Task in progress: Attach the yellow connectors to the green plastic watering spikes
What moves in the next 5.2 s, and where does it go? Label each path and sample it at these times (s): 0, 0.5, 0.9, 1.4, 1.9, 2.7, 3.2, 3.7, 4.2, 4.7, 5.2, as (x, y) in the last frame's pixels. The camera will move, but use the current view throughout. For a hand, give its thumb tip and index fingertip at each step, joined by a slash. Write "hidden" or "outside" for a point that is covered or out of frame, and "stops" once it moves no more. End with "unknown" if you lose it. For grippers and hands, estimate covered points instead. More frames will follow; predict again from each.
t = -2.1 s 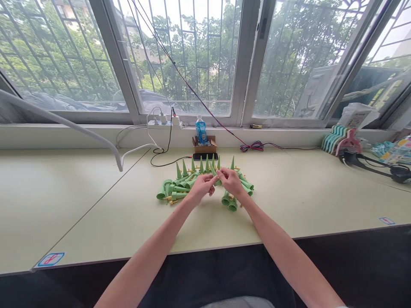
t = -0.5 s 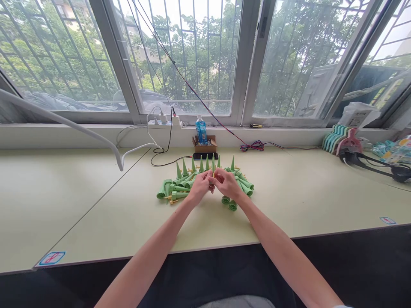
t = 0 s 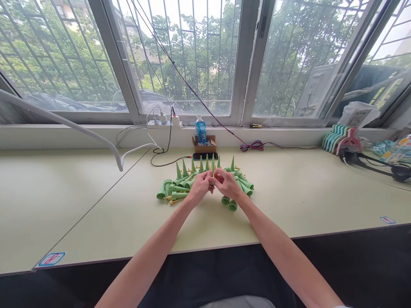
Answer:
green plastic watering spike: (213, 171) (212, 172) (214, 170) (215, 176) (216, 177) (216, 177) (217, 176) (217, 176) (216, 181) stops
left hand: (216, 170)/(214, 181) (216, 171)/(214, 178) (219, 175)/(216, 175) (218, 180)/(217, 181) (219, 183)/(215, 184) (216, 183)/(218, 182) (216, 183)/(219, 182) (217, 181)/(218, 178) (211, 177)/(216, 172) (197, 176)/(198, 179) (198, 183)/(195, 189)
right hand: (210, 179)/(217, 181) (211, 175)/(215, 178) (219, 167)/(223, 177) (222, 165)/(227, 176) (222, 165)/(227, 177) (221, 166)/(224, 177) (219, 167)/(222, 177) stops

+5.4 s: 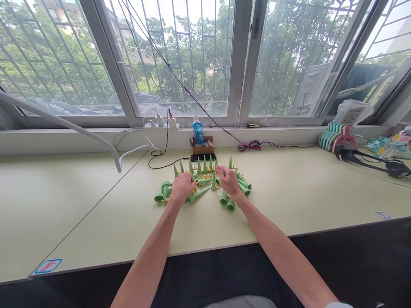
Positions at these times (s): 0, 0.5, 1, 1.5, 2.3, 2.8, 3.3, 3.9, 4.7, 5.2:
green plastic watering spike: (213, 182) (213, 182) (213, 182) (213, 182) (214, 177) (215, 177) (210, 191) stops
small yellow connector: (195, 181) (203, 170) (208, 172) (216, 169) (216, 168) (215, 168) hidden hidden hidden hidden
left hand: (195, 183)/(193, 190) (205, 168)/(203, 174) (210, 168)/(208, 175) (214, 176)/(212, 175) (215, 184)/(217, 182) (216, 185)/(214, 187) (212, 183)/(210, 180) (210, 176)/(209, 181) (210, 173)/(210, 181) (211, 173)/(210, 181)
right hand: (218, 166)/(217, 176) (219, 166)/(219, 173) (210, 174)/(211, 178) (218, 167)/(217, 174) (218, 167)/(217, 173) (218, 167)/(217, 173) (218, 168)/(216, 173) (215, 170)/(214, 174) stops

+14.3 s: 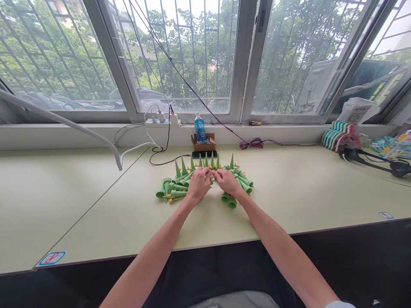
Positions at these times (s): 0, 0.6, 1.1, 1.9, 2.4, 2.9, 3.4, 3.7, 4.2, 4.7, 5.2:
left hand: (210, 172)/(212, 177) (209, 172)/(211, 176) (209, 172)/(211, 176) (209, 172)/(212, 177) (209, 172)/(212, 177) (210, 173)/(211, 178) (209, 173)/(211, 178) (210, 172)/(212, 177) (210, 172)/(213, 177) (211, 172)/(213, 177) (220, 181)/(223, 183)
right hand: (213, 172)/(219, 181) (213, 173)/(214, 178) (213, 171)/(217, 180) (214, 172)/(219, 181) (213, 173)/(217, 180) (214, 173)/(219, 181) (214, 174)/(218, 181) (214, 172)/(220, 181) (214, 172)/(221, 182) (215, 173)/(222, 181) (219, 165)/(223, 175)

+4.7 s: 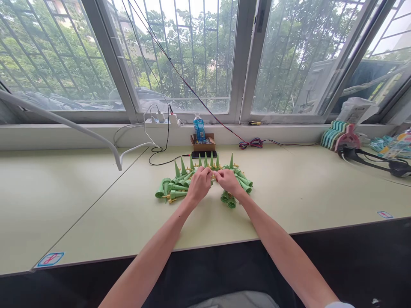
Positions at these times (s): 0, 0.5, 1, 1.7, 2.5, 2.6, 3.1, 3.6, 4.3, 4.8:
left hand: (211, 172)/(213, 177) (219, 181)/(222, 183) (217, 181)/(225, 181) (217, 181)/(221, 186) (207, 172)/(208, 174) (207, 174)/(208, 174) (210, 177)/(210, 174) stops
right hand: (215, 173)/(221, 182) (218, 165)/(223, 175) (214, 168)/(213, 173) (216, 167)/(215, 174) (226, 161)/(222, 163) (225, 161)/(221, 164) (221, 165)/(216, 166) (218, 167)/(214, 169) (218, 167)/(215, 168) (219, 165)/(215, 162)

